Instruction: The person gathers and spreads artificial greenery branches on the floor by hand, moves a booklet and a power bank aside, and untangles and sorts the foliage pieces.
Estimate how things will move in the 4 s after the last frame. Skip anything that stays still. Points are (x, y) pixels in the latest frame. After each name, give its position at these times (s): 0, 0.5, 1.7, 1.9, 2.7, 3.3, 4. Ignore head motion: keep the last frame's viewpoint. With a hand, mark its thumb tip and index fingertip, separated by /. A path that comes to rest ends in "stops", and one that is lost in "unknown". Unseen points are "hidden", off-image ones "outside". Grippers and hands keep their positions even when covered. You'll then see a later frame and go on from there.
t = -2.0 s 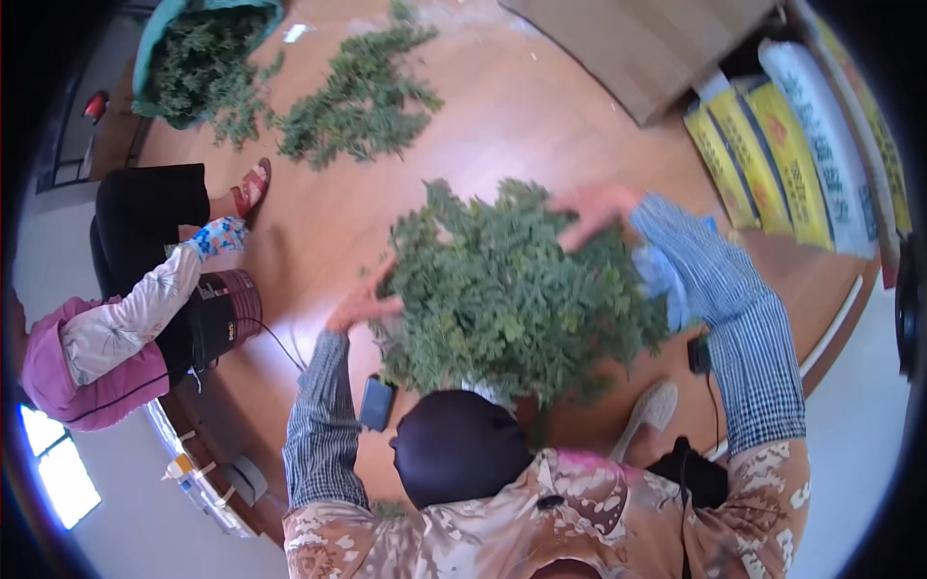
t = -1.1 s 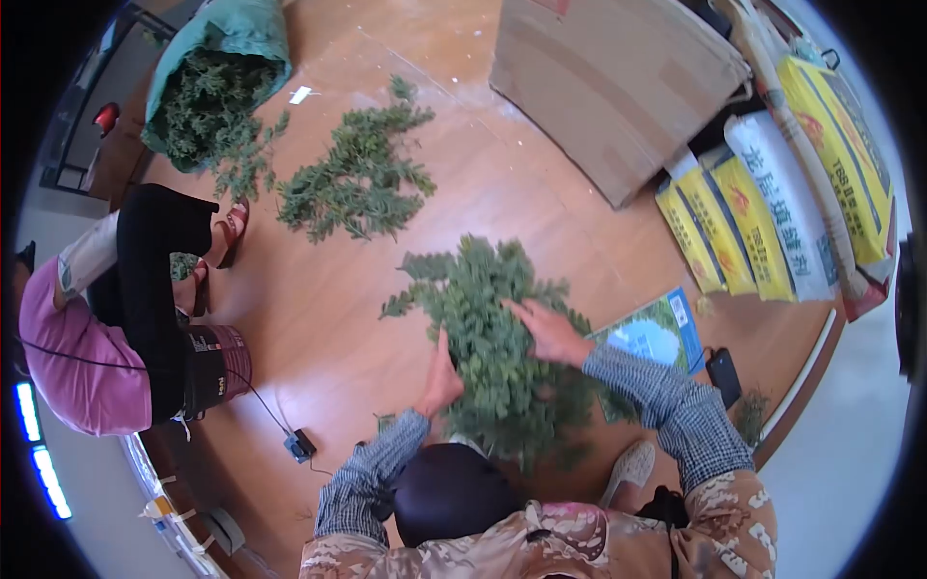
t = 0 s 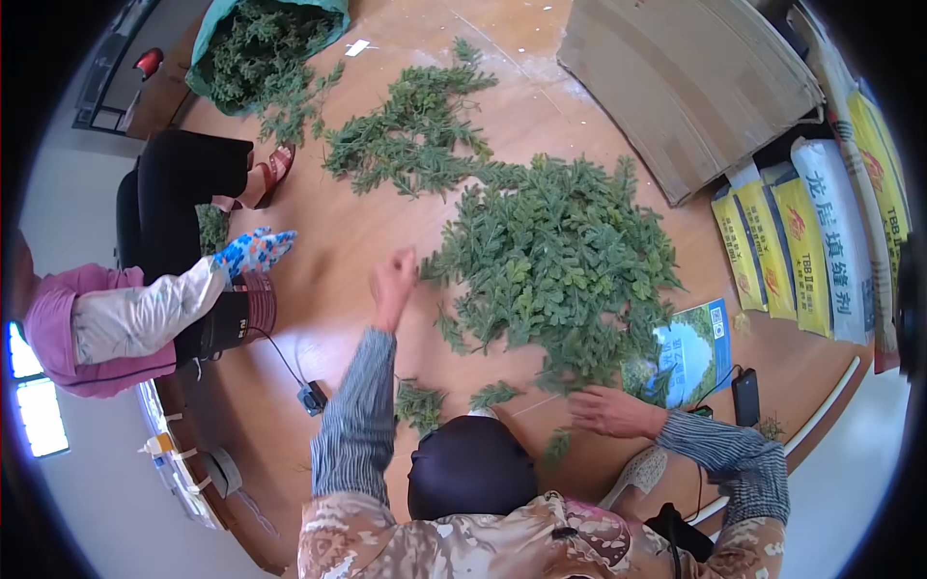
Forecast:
large heap of artificial greenery: (558, 258) (558, 258) (558, 258) (558, 258) (556, 250) (554, 245) (538, 238)
small cluster of artificial greenery: (410, 127) (430, 98) (508, 95) (508, 95) hidden hidden hidden
bundle of thin green stems: (771, 430) (771, 430) (771, 430) (771, 430) (771, 430) (771, 430) (751, 435)
left hand: (413, 259)/(408, 255) (435, 107)/(436, 111) (526, 355)/(512, 358) (538, 460)/(557, 458) (568, 353)/(582, 348) (618, 350)/(641, 342) (707, 379)/(706, 373)
right hand: (592, 422)/(578, 413) (691, 455)/(686, 445) (714, 448)/(716, 443) (739, 448)/(742, 444) (649, 369)/(669, 329) (682, 352)/(690, 328) (743, 445)/(759, 439)

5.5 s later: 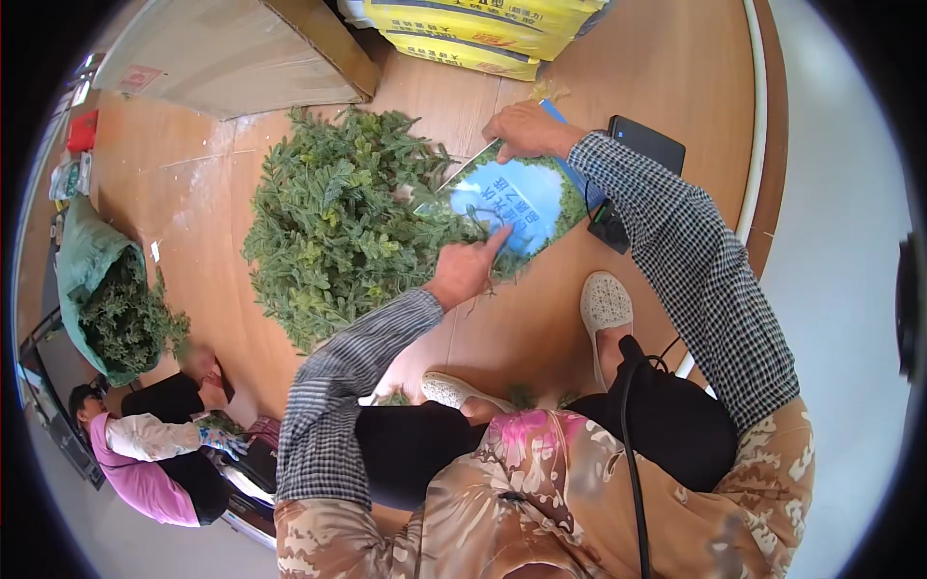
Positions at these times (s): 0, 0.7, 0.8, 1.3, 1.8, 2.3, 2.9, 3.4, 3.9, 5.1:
blue and green booklet: (510, 195) (522, 178) (524, 178) (476, 215) (526, 225) (576, 201) (483, 237) (428, 221) (438, 252) (602, 175)
black power bank: (647, 146) (647, 146) (647, 146) (647, 146) (647, 146) (647, 146) (647, 146) (637, 146) (640, 196) hidden
bundle of thin green stems: (485, 253) (425, 322) (426, 324) (397, 349) (402, 337) (486, 299) (421, 323) (396, 317) (435, 314) (598, 271)
left hand: (492, 276)/(500, 235) (427, 317)/(431, 279) (427, 311)/(434, 285) (409, 326)/(412, 321) (397, 312)/(415, 293) (483, 309)/(490, 281) (424, 276)/(434, 268) (373, 276)/(387, 274) (441, 269)/(472, 259) (592, 276)/(594, 230)
right hand: (506, 162)/(495, 141) (566, 225)/(572, 221) (566, 222)/(570, 219) (531, 209)/(532, 203) (558, 175)/(551, 161) (624, 160)/(620, 143) (551, 229)/(545, 225) (643, 174)/(646, 127) (639, 214)/(640, 187) (655, 214)/(643, 210)

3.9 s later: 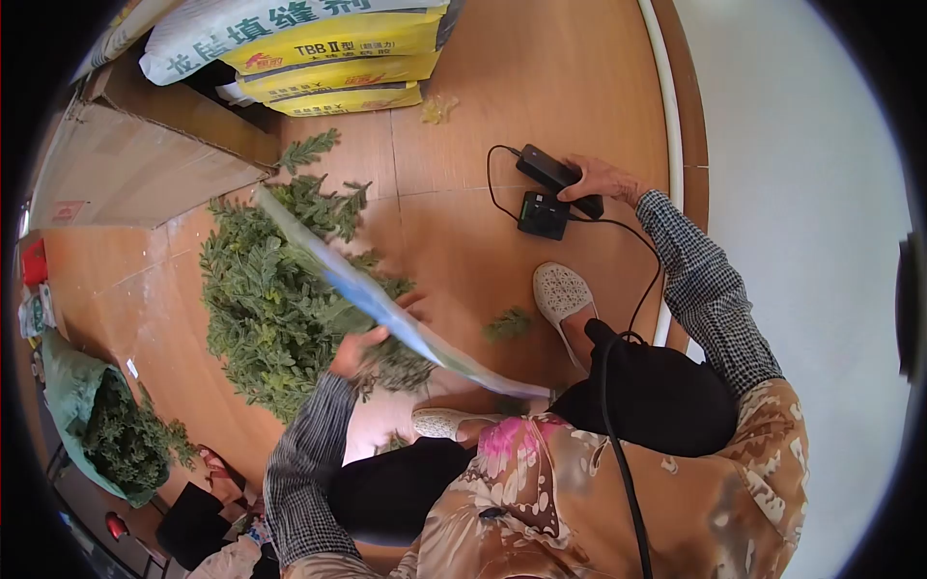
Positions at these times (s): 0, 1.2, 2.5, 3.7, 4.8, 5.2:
blue and green booklet: (380, 301) (502, 172) hidden hidden hidden hidden
bundle of thin green stems: (394, 362) (538, 269) hidden hidden hidden hidden
left hand: (384, 320)/(414, 298) (533, 276)/(522, 230) unknown
right hand: (564, 198)/(559, 169) (579, 193)/(567, 191) unknown

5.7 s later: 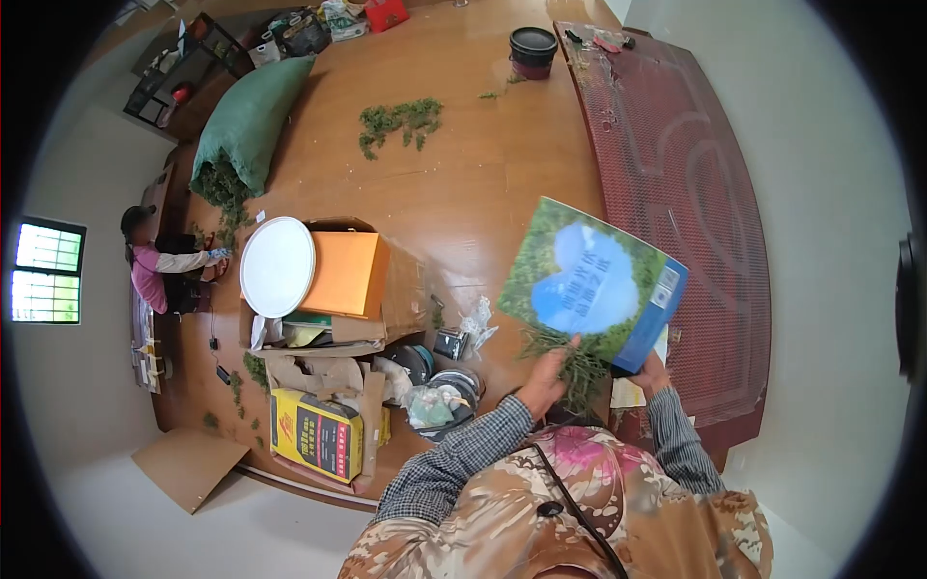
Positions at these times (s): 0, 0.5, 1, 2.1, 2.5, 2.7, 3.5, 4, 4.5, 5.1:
blue and green booklet: (591, 284) (467, 165) (421, 83) (461, 121) (462, 113) (460, 109) (454, 91) (499, 50) (523, 43) (523, 43)
black power bank: hidden (544, 208) hidden hidden hidden (492, 115) (504, 119) stops
bundle of thin green stems: (577, 369) (504, 222) (449, 109) (463, 143) (453, 134) (444, 128) (436, 109) (449, 85) (446, 94) (445, 96)
left hand: (571, 340)/(580, 339) (482, 211)/(486, 206) (429, 104)/(433, 104) (459, 136)/(465, 141) (455, 126)/(459, 130) (448, 120)/(451, 126) (439, 101)/(442, 106) (452, 75)/(452, 78) (447, 83)/(445, 87) (447, 87)/(444, 91)
right hand: (636, 334)/(624, 335) (533, 175)/(520, 185) (472, 88)/(466, 96) (482, 129)/(483, 134) (484, 132)/(486, 133) (489, 117)/(491, 113) (478, 94)/(479, 95) (513, 51)/(514, 50) (551, 47)/(554, 52) (551, 48)/(561, 53)

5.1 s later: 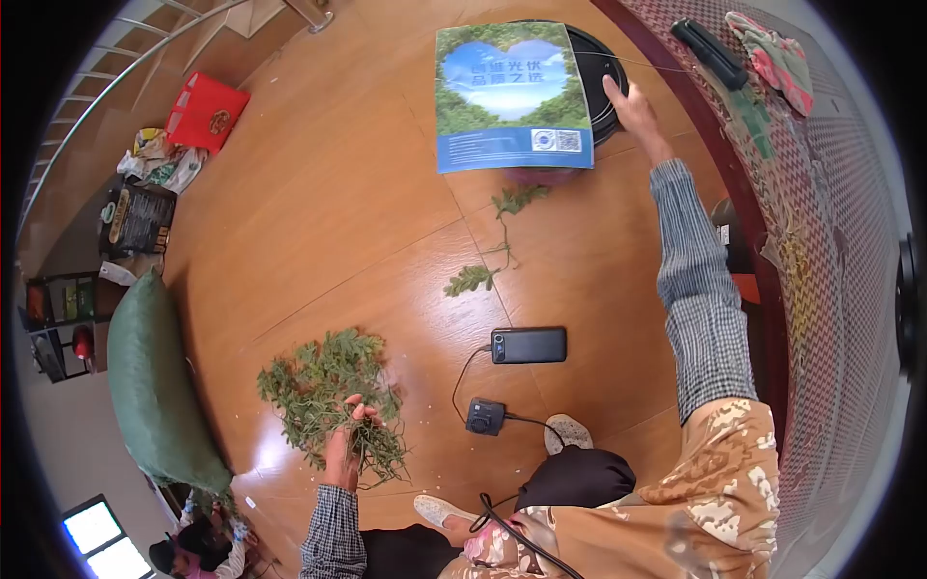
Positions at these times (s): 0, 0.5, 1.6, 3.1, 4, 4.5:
blue and green booklet: (511, 96) (506, 100) (629, 397) (799, 388) hidden hidden
bundle of thin green stems: (372, 441) (363, 401) (356, 400) (334, 430) (340, 479) (352, 474)
leafy artificial sprig: (495, 246) (495, 246) (495, 246) (431, 318) (367, 438) (363, 451)
left hand: (357, 405)/(358, 396) (368, 364)/(367, 352) (334, 361)/(339, 350) (329, 413)/(328, 410) (326, 467)/(333, 461) (338, 460)/(342, 456)
right hand: (602, 78)/(621, 79) (551, 145)/(541, 159) (669, 465)/(669, 454) (431, 298)/(431, 293) (361, 453)/(347, 443) (343, 462)/(346, 453)

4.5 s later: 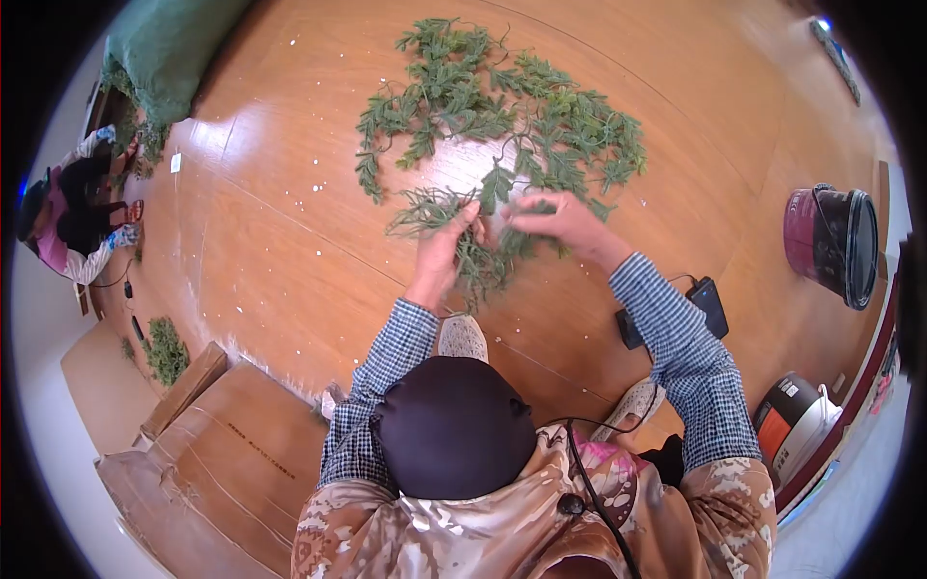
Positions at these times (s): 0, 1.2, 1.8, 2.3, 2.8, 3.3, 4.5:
bundle of thin green stems: (466, 243) (340, 283) (315, 390) (361, 399) hidden hidden hidden
leafy artificial sprig: (519, 232) (507, 308) (522, 296) stops
tangled artificial greenery branches: (500, 113) (500, 113) (500, 113) (497, 127) (496, 128) (497, 125) (495, 136)
left hand: (476, 209)/(476, 208) (301, 261)/(316, 269) (301, 361)/(310, 369) (367, 408)/(344, 393) (381, 305)/(370, 291) (539, 182)/(545, 187) (520, 171)/(529, 170)
right hand: (516, 226)/(512, 215) (485, 307)/(503, 302) (532, 269)/(526, 249) (604, 155)/(616, 120) (597, 154)/(594, 129) (615, 163)/(615, 132) (562, 183)/(543, 177)

